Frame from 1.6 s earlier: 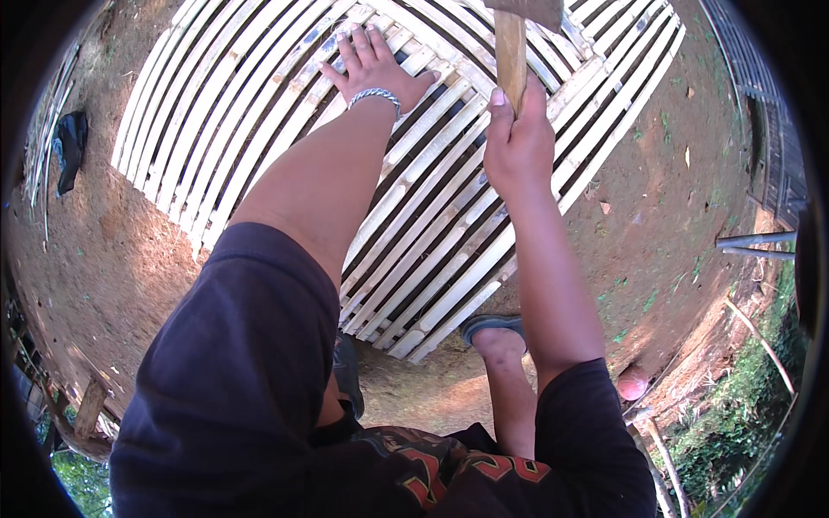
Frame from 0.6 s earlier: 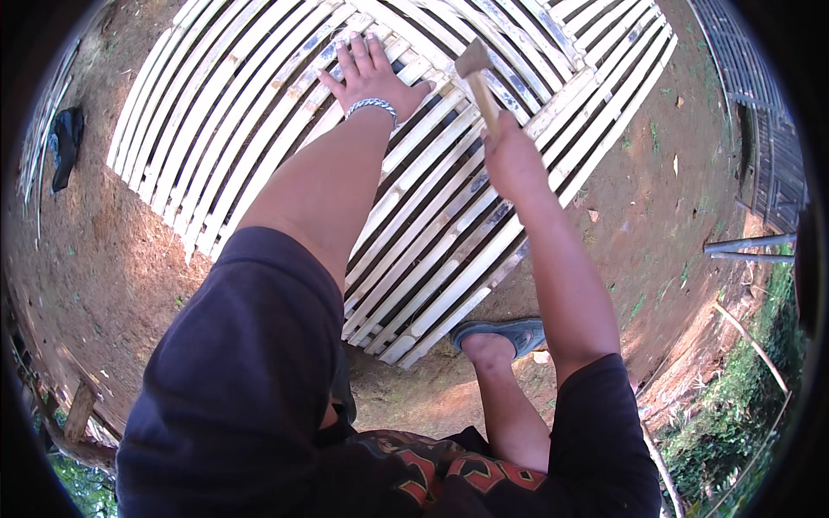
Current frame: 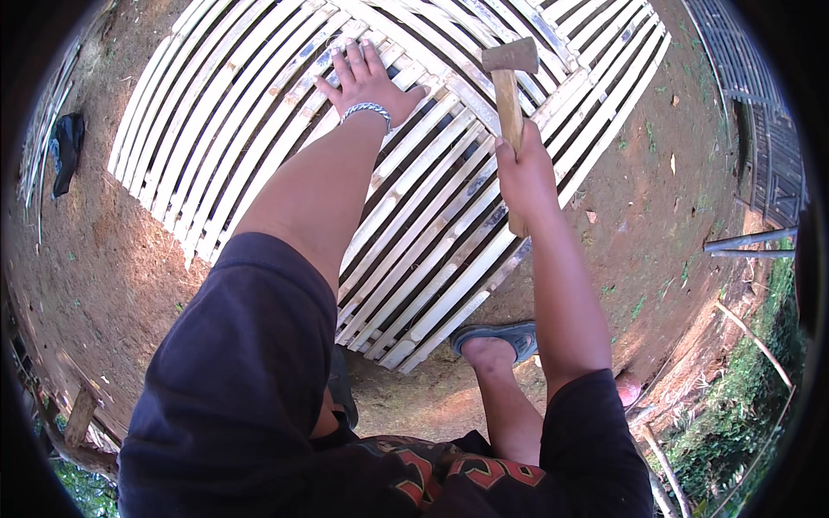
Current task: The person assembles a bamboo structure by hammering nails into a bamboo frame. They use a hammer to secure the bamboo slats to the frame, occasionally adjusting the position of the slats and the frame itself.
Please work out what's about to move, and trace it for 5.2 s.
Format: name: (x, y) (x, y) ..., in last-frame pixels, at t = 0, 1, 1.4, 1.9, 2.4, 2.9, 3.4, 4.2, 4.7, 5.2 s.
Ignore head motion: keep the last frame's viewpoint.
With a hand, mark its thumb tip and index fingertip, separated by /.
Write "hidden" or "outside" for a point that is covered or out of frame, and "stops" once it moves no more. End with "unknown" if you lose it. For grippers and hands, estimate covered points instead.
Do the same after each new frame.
hammer with wooden handle: (508, 104) (484, 115) (472, 67) (440, 43) (445, 79) (456, 57) (473, 47) (464, 96) (465, 45) (470, 44)
left hand: (420, 88)/(364, 42) (432, 107)/(368, 42) (394, 72)/(365, 37) unknown
right hand: (501, 141)/(514, 131) (490, 158)/(499, 134) (471, 110)/(484, 86) (453, 92)/(459, 64) (472, 96)/(478, 86) (473, 98)/(483, 80) (470, 100)/(482, 85) (469, 119)/(485, 108) (466, 84)/(481, 65) (452, 93)/(471, 81)

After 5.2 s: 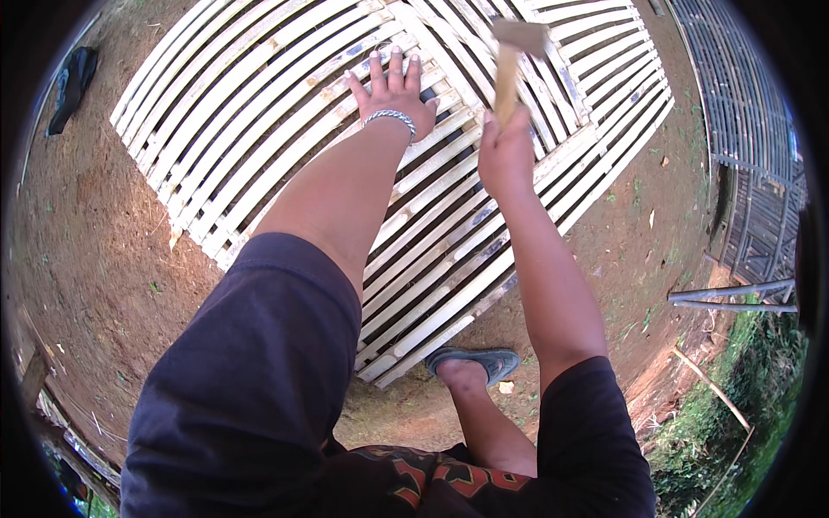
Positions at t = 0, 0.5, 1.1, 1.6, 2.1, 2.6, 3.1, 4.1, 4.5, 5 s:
hammer with wooden handle: (506, 85) (502, 69) (495, 100) (466, 87) (505, 52) (454, 83) (461, 48) (481, 57) (471, 70) (452, 58)
right hand: (480, 127)/(497, 119) (485, 103)/(506, 88) (463, 126)/(479, 121) (462, 124)/(478, 120) (471, 87)/(490, 78) (457, 115)/(472, 103) (462, 95)/(477, 83) (468, 95)/(488, 85) (465, 107)/(483, 94) (451, 94)/(470, 82)

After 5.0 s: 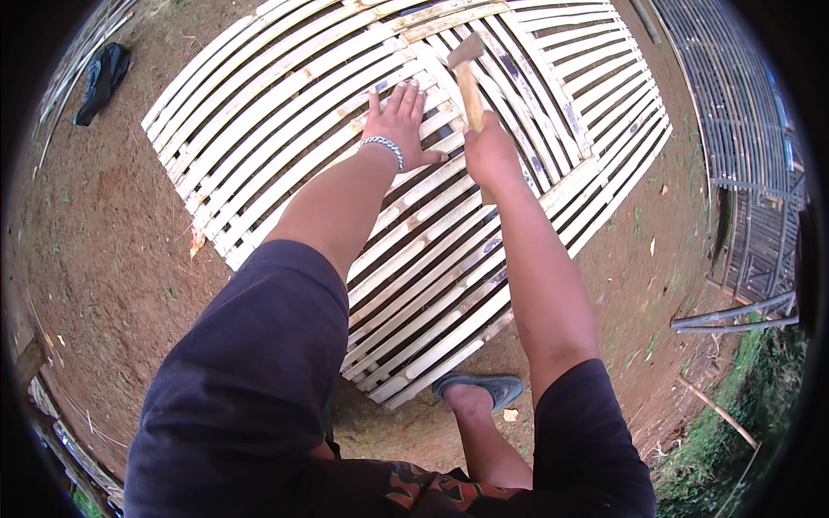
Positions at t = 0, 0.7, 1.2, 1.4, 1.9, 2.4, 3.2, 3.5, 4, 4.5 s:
hammer with wooden handle: (470, 96) (484, 70) (454, 93) (508, 91) (456, 93) (487, 119) (488, 63) (459, 46) (459, 48) (461, 69)
right hand: (469, 130)/(485, 119) (464, 104)/(484, 89) (448, 117)/(464, 114) (463, 115)/(476, 117) (443, 123)/(460, 125) (467, 141)/(476, 143) (458, 103)/(479, 92) (457, 95)/(474, 82) (468, 92)/(480, 78) (475, 107)/(484, 94)

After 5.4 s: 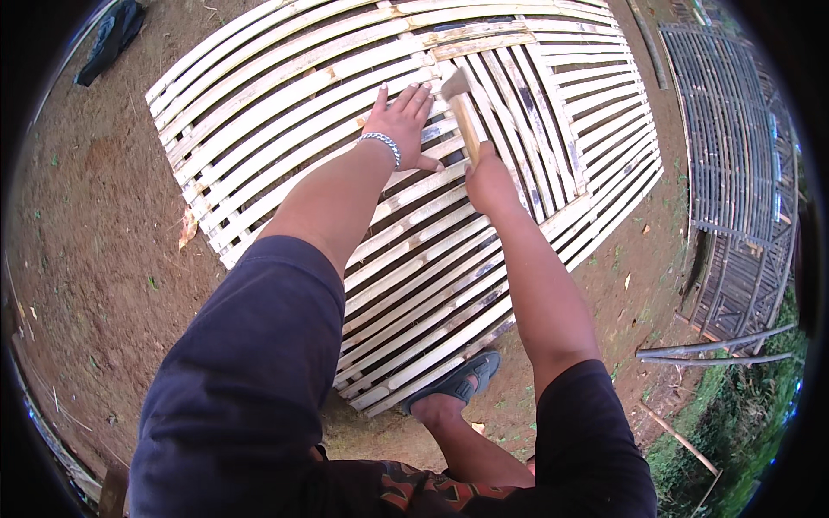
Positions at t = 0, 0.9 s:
hammer with wooden handle: (466, 124) (523, 55)
right hand: (473, 153)/(487, 146) (489, 87)/(513, 77)

